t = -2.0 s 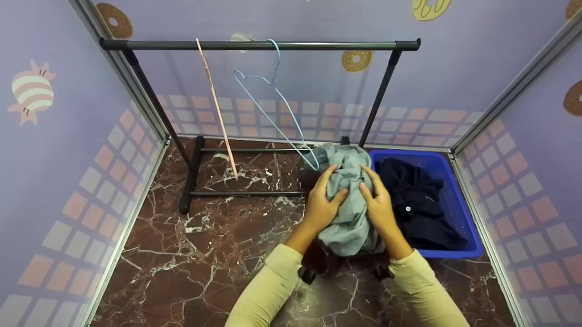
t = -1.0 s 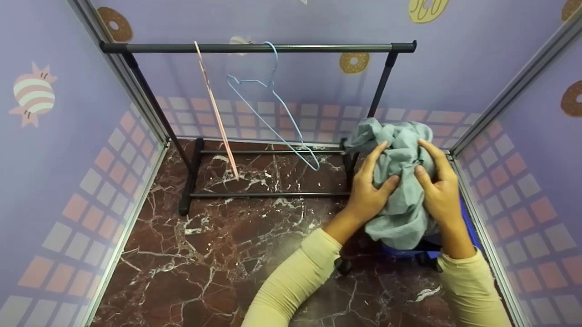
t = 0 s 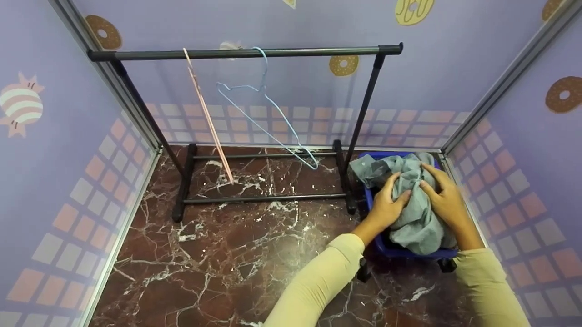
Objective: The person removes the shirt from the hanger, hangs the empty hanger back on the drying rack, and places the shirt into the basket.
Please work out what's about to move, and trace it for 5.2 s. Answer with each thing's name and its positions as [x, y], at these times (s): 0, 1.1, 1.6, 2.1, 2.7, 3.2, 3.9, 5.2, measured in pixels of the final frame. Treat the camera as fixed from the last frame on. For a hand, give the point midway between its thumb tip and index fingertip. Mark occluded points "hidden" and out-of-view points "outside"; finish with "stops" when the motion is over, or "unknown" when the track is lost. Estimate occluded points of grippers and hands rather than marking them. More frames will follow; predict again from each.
gray-green shirt: [414, 200] [407, 200] [406, 200] [407, 199] [404, 199] stops
left hand: [402, 176] [357, 177] [319, 177] [302, 180] [299, 183] [297, 183] [294, 193] [288, 192]
right hand: [417, 168] [384, 191] [378, 203] [377, 209] [379, 209] [380, 223] [378, 217] [414, 193]

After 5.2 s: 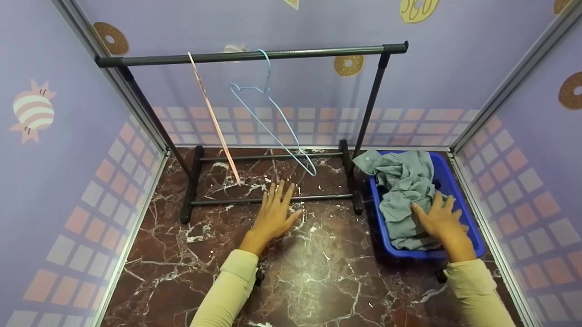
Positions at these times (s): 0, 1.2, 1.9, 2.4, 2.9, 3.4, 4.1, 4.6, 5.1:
right hand: [422, 193] [380, 178] [381, 186] [374, 168] [373, 170] [372, 172] [395, 165] [389, 172] [385, 172]

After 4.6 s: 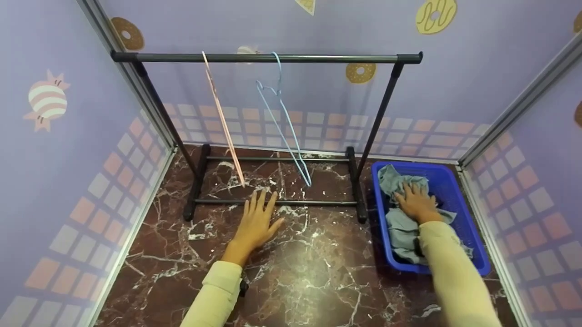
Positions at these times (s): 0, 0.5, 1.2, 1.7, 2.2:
right hand: [395, 182] [391, 182] [383, 210] [383, 212] [392, 193]

